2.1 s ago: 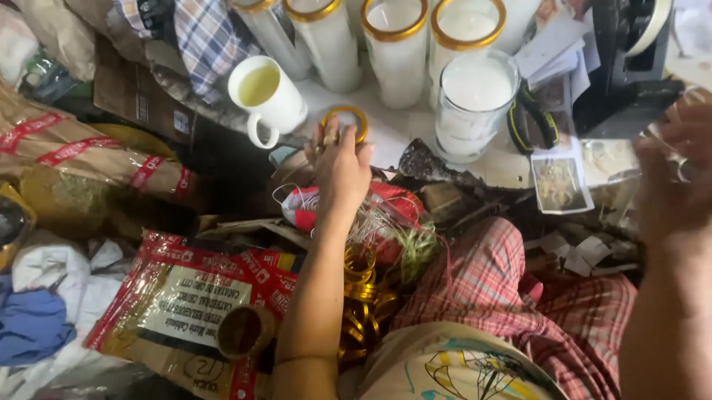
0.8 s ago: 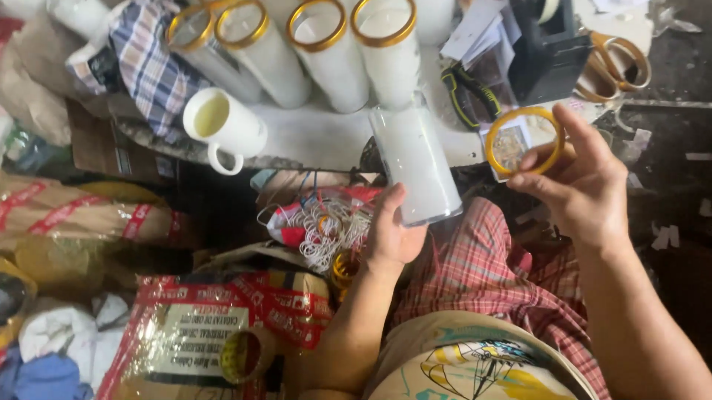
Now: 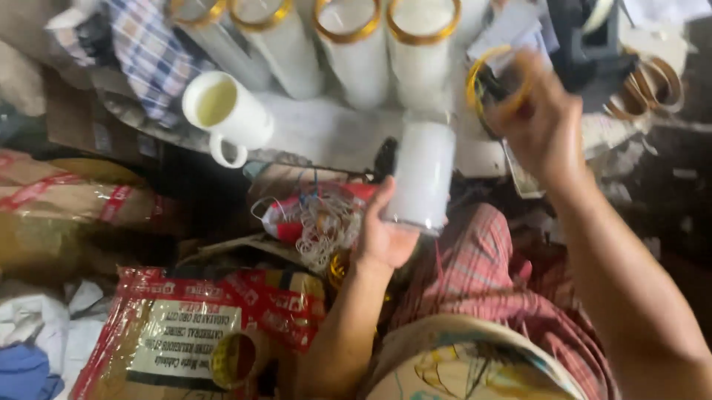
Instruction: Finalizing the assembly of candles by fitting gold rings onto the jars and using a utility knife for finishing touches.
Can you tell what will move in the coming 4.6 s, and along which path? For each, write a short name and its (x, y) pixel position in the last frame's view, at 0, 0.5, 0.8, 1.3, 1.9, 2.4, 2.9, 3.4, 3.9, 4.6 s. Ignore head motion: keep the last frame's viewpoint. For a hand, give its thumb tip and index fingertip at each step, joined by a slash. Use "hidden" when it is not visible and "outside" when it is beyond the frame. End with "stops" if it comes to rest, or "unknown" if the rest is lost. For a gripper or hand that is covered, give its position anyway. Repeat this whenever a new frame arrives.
white candle in glass jar: (423, 170) (432, 168) (436, 166) (434, 163) (444, 163) (440, 174) (449, 157) (440, 151) (448, 134) (453, 131)
gold ring: (497, 87) (464, 155) (462, 145) (514, 74) (525, 64) (446, 154) (525, 68) (488, 119) (482, 127) (465, 131)
left hand: (390, 182)/(430, 166) (403, 187)/(437, 175) (408, 191)/(431, 171) (430, 217)/(437, 166) (446, 223)/(440, 167) (456, 218)/(440, 159) (455, 224)/(441, 162) (456, 184)/(373, 134) (486, 152)/(396, 89) (497, 161)/(392, 101)
right hand: (509, 105)/(515, 56) (477, 197)/(493, 120) (474, 186)/(499, 103) (503, 106)/(554, 36) (508, 94)/(549, 27) (457, 189)/(460, 119) (531, 76)/(544, 37) (485, 158)/(539, 69) (476, 172)/(504, 91) (476, 171)/(495, 119)

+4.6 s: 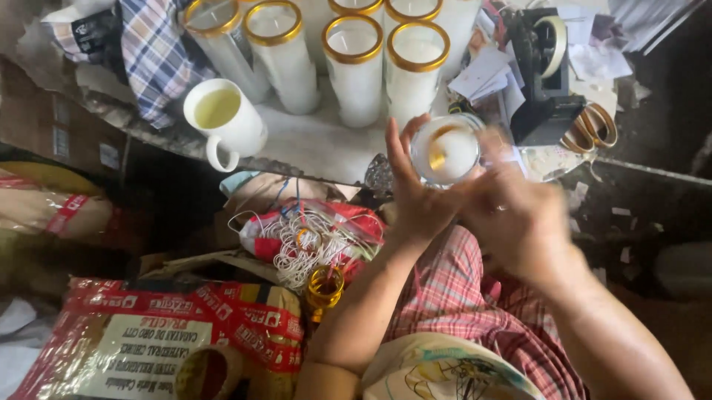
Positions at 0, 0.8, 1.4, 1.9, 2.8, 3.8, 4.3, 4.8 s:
white candle in glass jar: (445, 152) (450, 135) (450, 132) (457, 149) (458, 166) (440, 161) (416, 177) (401, 183)
gold ring: (458, 150) (486, 149) (496, 144) (460, 140) (492, 101) (438, 158) (527, 118) (429, 161)
left hand: (484, 179)/(393, 122) (488, 153)/(396, 110) (489, 147)/(394, 104) (486, 164)/(416, 129) (488, 186)/(401, 141) (473, 173)/(383, 136) (434, 213)/(369, 181) (422, 228)/(353, 191)
right hand: (465, 187)/(485, 139) (475, 178)/(514, 143) (480, 153)/(508, 133) (459, 176)/(481, 109) (487, 121)/(491, 54) (459, 182)/(459, 121) (510, 154)/(570, 91) (431, 194)/(440, 179)

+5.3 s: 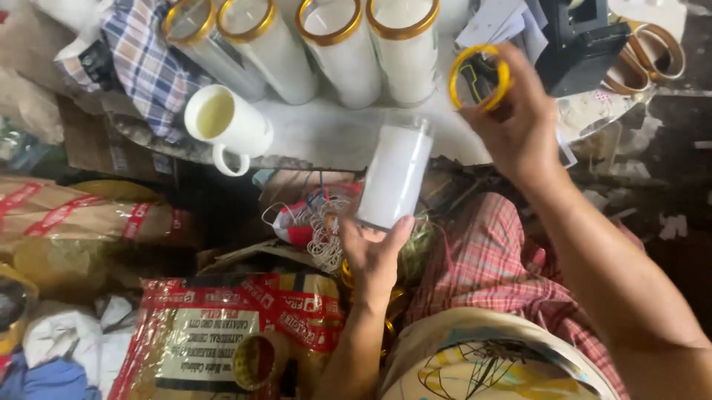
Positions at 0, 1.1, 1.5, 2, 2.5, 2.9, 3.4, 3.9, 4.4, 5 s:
white candle in glass jar: (395, 172) (401, 175) (413, 177) (419, 173) (419, 171) (435, 166) (441, 177) (419, 182) (414, 199) (408, 204)
gold ring: (479, 80) (424, 141) (482, 80) (421, 190) (473, 109) (423, 176) (529, 55) (423, 189) (455, 120) (502, 78)
left hand: (417, 219)/(368, 188) (405, 214)/(377, 198) (431, 228)/(386, 194) (385, 219)/(410, 197) (383, 215)/(418, 189) (432, 217)/(428, 187) (449, 231)/(415, 180) (398, 215)/(421, 186) (382, 207)/(432, 189) (368, 217)/(434, 198)
right hand: (465, 106)/(490, 48) (424, 172)/(432, 164) (462, 109)/(502, 49) (450, 205)/(420, 165) (469, 143)/(498, 74) (439, 211)/(417, 151) (506, 88)/(554, 16) (439, 215)/(416, 160) (461, 145)/(476, 80) (488, 114)/(528, 45)

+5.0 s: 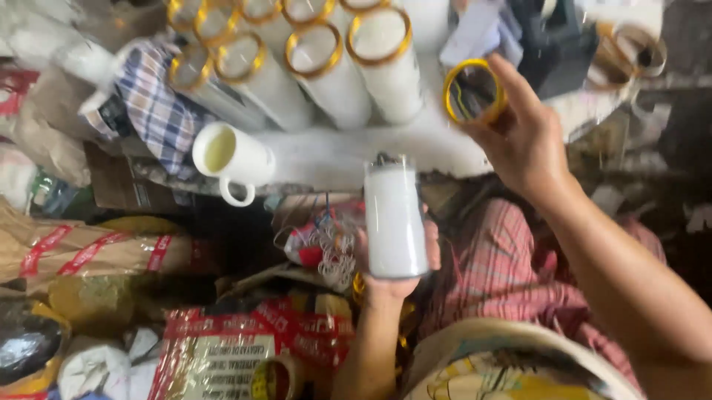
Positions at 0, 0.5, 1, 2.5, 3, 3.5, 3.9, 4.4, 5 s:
white candle in glass jar: (395, 219) (426, 131) (416, 121) (428, 122) (430, 121) stops
gold ring: (473, 93) (532, 85) (413, 100) (423, 97) (426, 96) stops
left hand: (358, 235)/(420, 211) (453, 171)/(409, 122) (441, 143)/(370, 81) (438, 137)/(386, 66) (439, 131)/(396, 68) (443, 141)/(387, 66) (396, 186)/(412, 209) (577, 130)/(591, 101) (559, 171)/(569, 152)
right hand: (466, 127)/(494, 61) (553, 54)/(534, 52) (430, 64)/(413, 57) (450, 122)/(449, 71) (448, 119)/(453, 67) (453, 123)/(459, 63) (572, 29)/(567, 40) (630, 22)/(675, 4) outside

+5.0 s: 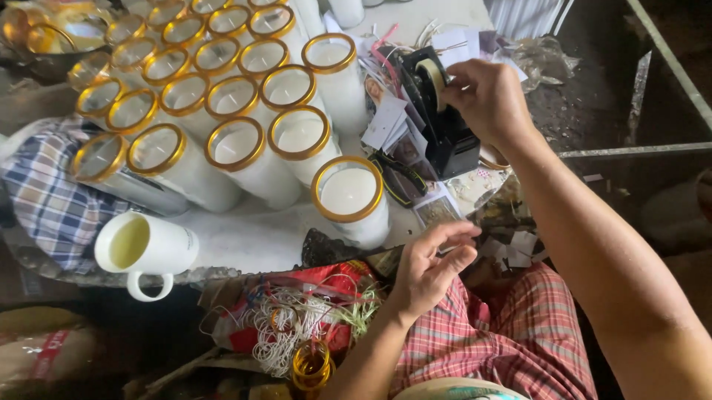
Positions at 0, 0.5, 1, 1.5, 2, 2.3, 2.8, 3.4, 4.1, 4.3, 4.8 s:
left hand: (470, 254)/(477, 232) (442, 254)/(452, 238) (440, 254)/(453, 239) (468, 230)/(487, 212) (484, 176)/(495, 183) (497, 191)/(504, 195) (490, 239)/(463, 207) (408, 268)/(414, 266) (299, 227)/(299, 219) (313, 205)/(311, 200) (377, 204)/(308, 157)
right hand: (443, 93)/(441, 76) (439, 78)/(431, 70) (436, 83)/(437, 62) (460, 104)/(465, 51) (625, 379)/(633, 358) (487, 154)/(493, 132) (483, 158)/(465, 137) (465, 266)/(460, 261) (509, 181)/(510, 166) (498, 167)/(506, 156) (495, 182)/(489, 158)

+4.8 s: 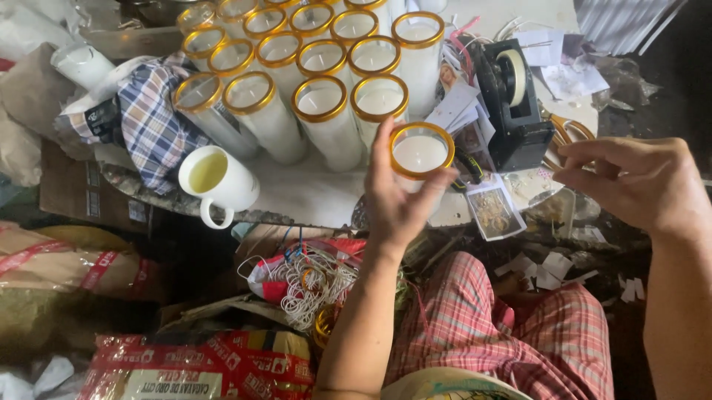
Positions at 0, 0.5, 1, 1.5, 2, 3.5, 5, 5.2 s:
white candle in glass jar: (421, 169) (423, 172) (420, 179) (413, 183) (408, 186) (399, 182) (409, 179) (420, 177)
gold ring: (421, 150) (423, 152) (420, 161) (412, 165) (406, 168) (397, 166) (406, 163) (420, 160)
left hand: (450, 171)/(391, 119) (453, 171)/(401, 122) (439, 197)/(414, 124) (445, 204)/(390, 132) (417, 221)/(409, 129) (426, 216)/(380, 141) (434, 200)/(395, 139) (448, 210)/(404, 147)
right hand: (564, 178)/(563, 154) (565, 177)/(571, 163) (443, 112)/(428, 89) (465, 220)/(457, 186) (439, 166)/(435, 163) (431, 142)/(428, 133) (404, 137)/(399, 134) (424, 143)/(421, 137)

